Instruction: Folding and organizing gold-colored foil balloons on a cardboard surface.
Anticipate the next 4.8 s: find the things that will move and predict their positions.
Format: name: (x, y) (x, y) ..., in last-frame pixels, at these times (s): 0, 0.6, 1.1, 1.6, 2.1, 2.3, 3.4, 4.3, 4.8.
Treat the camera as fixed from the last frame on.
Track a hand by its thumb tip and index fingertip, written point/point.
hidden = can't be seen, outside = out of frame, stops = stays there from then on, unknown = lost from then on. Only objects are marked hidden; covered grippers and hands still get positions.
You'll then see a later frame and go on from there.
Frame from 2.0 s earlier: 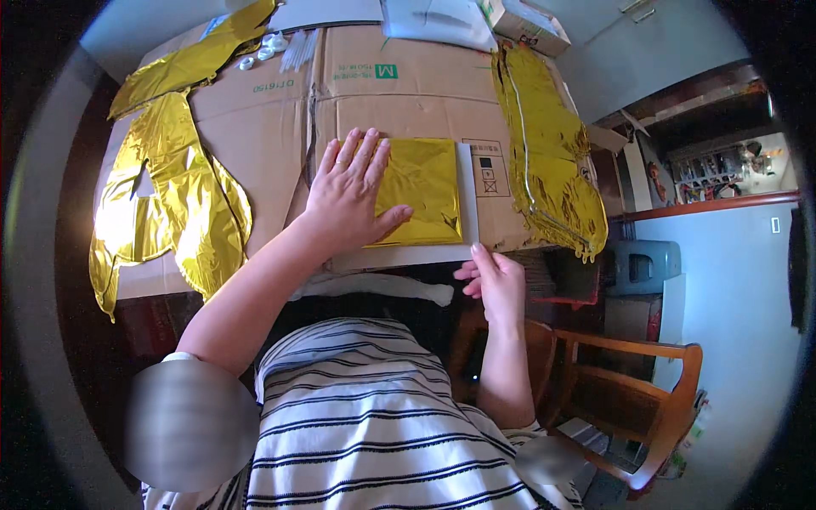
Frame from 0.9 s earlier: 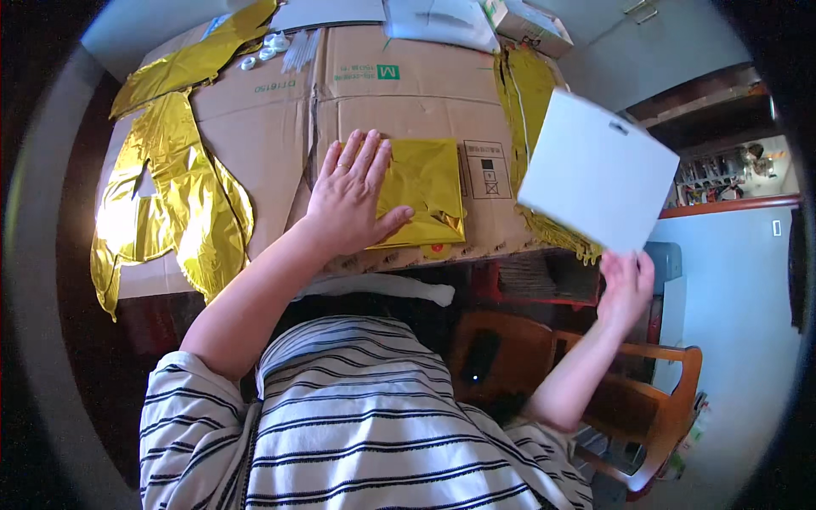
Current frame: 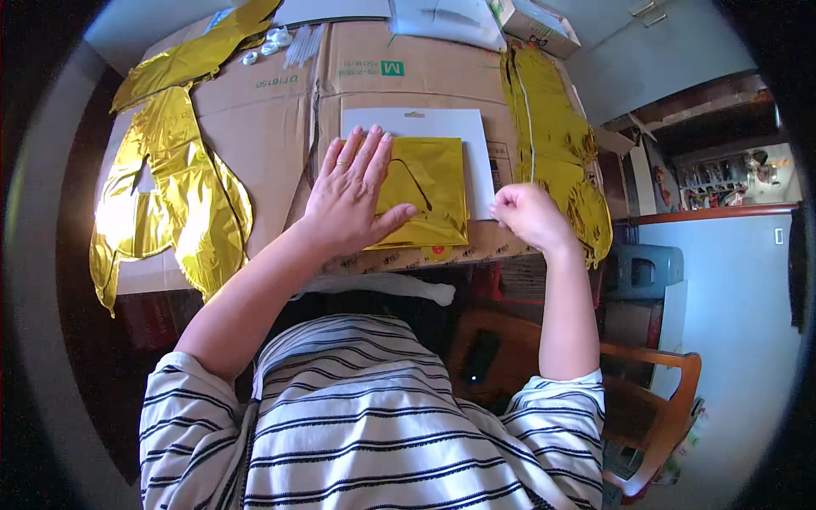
white backing card: (418, 163) (405, 191) stops
small white ribbon roll: hidden hidden hidden hidden hidden hidden hidden (318, 21) (490, 171)
left hand: (408, 208)/(382, 134) (408, 208)/(389, 135) (408, 214)/(390, 150) (420, 218)/(400, 149) (406, 208)/(391, 142) (399, 204)/(387, 141) (383, 199)/(371, 135) (278, 179)/(276, 147) (344, 253)/(358, 215)
right hand: (489, 209)/(497, 217) (481, 245)/(489, 249) (459, 241)/(466, 207) (460, 197)/(467, 156) (469, 229)/(473, 238) (459, 231)/(467, 238) (410, 79)/(416, 82) (314, 19)/(320, 22) (491, 178)/(502, 180)

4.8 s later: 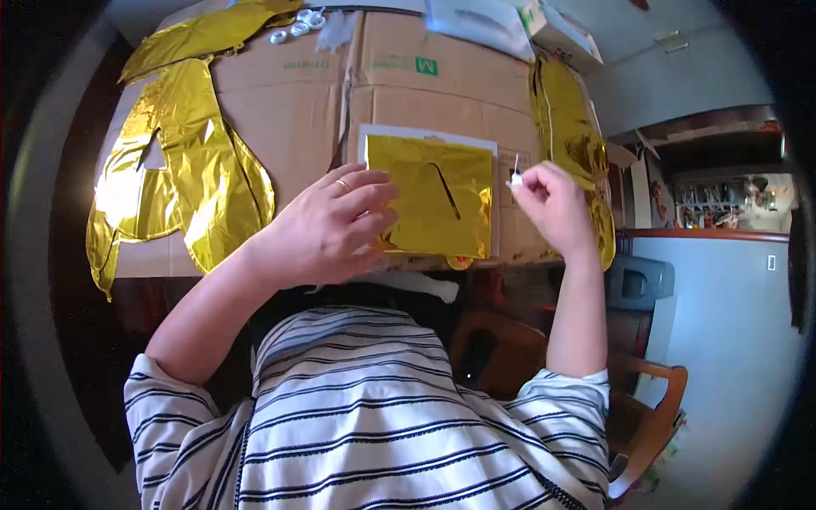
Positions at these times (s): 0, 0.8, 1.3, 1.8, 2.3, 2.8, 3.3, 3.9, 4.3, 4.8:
folded gold foil balloon: (428, 198) (427, 193) (431, 185) (455, 172) (456, 175) (455, 170) (456, 171) (458, 160) (462, 154) (464, 150)
small white ribbon roll: (516, 181) (481, 224) (519, 222) (446, 180) (449, 173) (450, 172) stops
left hand: (373, 249)/(393, 213) (375, 255)/(403, 225) (387, 213)/(401, 197) (404, 172)/(415, 158) (412, 151)/(419, 136) (415, 150)/(421, 136) (412, 154)/(421, 140) (413, 149)/(422, 135) (417, 142)/(422, 127) (417, 138)/(427, 124)
right hand: (517, 188)/(526, 190) (482, 228)/(489, 228) (519, 226)/(525, 223) (455, 210)/(455, 192) (492, 248)/(488, 208) (477, 217)/(466, 191) (481, 240)/(474, 205) (484, 204)/(476, 184) (483, 193)/(489, 176) (473, 167)/(501, 156)

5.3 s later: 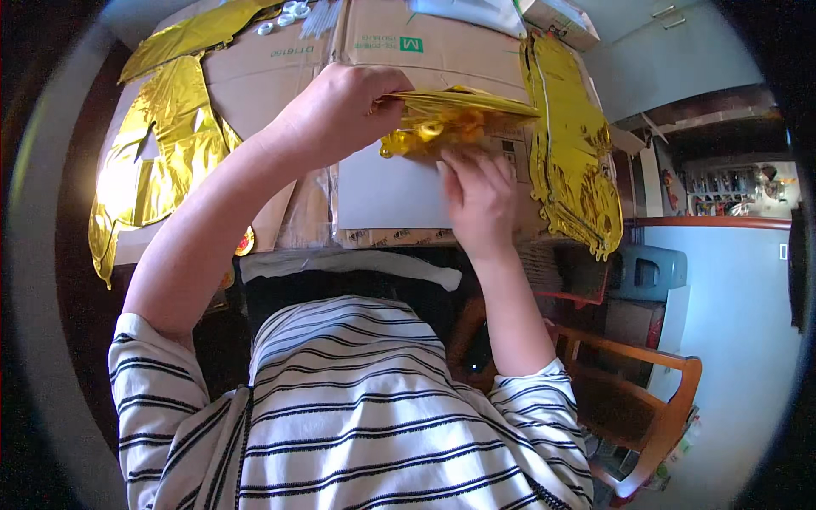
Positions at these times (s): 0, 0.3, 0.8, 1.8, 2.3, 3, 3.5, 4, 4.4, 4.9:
folded gold foil balloon: (451, 120) (453, 114) (451, 105) (422, 141) (417, 162) (422, 160) (423, 170) stops
left hand: (395, 107)/(404, 92) (395, 105)/(404, 90) (402, 85)/(411, 71) (376, 203)/(392, 160) (401, 167)/(402, 93) (419, 169)/(402, 94) (421, 169)/(402, 96) (418, 165)/(396, 99) (421, 171)/(401, 104) (422, 163)/(395, 102)
right hand: (443, 162)/(452, 150) (419, 160)/(421, 127) (409, 149)/(414, 125) (489, 137)/(493, 121) (462, 127)/(472, 96) (484, 115)/(468, 108) (489, 132)/(482, 128) (496, 142)/(487, 121) (486, 137)/(480, 134) (484, 139)/(484, 152)

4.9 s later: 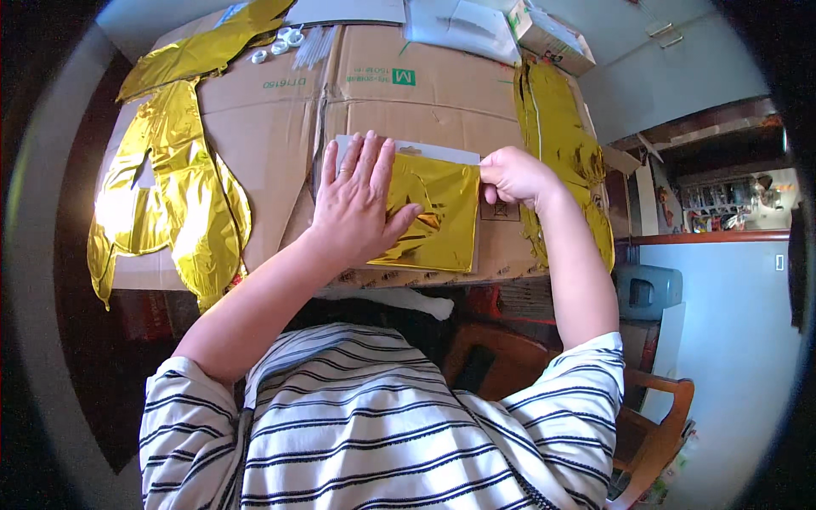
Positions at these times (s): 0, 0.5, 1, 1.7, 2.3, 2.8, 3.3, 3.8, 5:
right hand: (475, 175)/(475, 189) (482, 175)/(488, 178) (475, 164)/(468, 159) (478, 164)/(478, 161) (476, 165)/(477, 162) (472, 161)/(476, 159) (477, 163)/(475, 156) (431, 208)/(457, 153) (471, 162)/(466, 156)

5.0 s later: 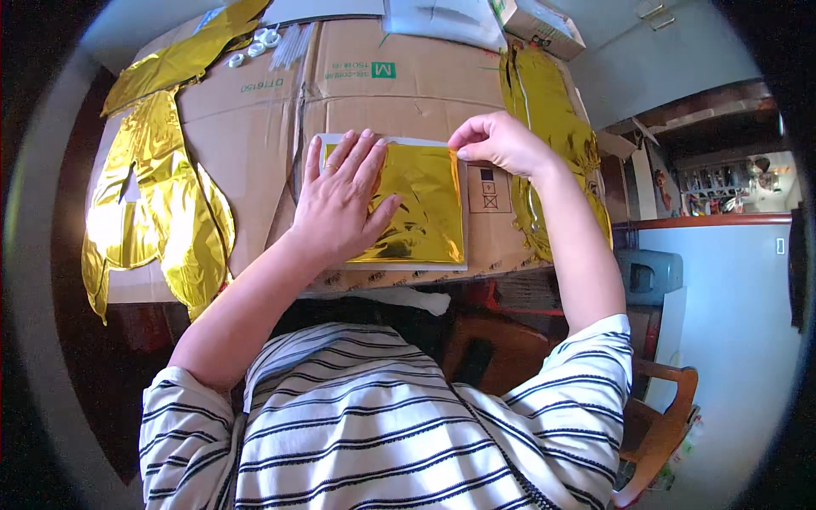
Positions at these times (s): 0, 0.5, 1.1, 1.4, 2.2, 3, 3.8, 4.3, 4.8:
right hand: (458, 153)/(453, 147) (461, 158)/(453, 151) (451, 171)/(460, 184) (451, 168)/(454, 169) (458, 155)/(459, 156) (461, 150)/(452, 146) (462, 153)/(456, 146) (465, 156)/(459, 145) (461, 157)/(462, 153)

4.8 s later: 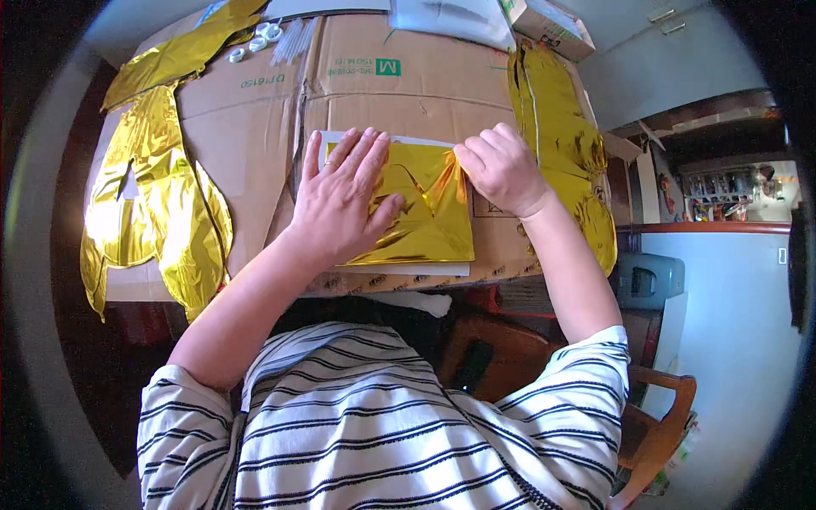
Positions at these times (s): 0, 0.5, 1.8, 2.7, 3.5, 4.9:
left hand: (392, 196)/(380, 135) (389, 197)/(381, 137) (348, 193)/(319, 127) (362, 205)/(345, 137) (377, 196)/(370, 134) (405, 208)/(408, 143)
right hand: (466, 159)/(467, 155) (464, 171)/(468, 154) (409, 220)/(443, 158) (470, 203)/(482, 150) (444, 266)/(445, 269) (440, 253)/(442, 260)

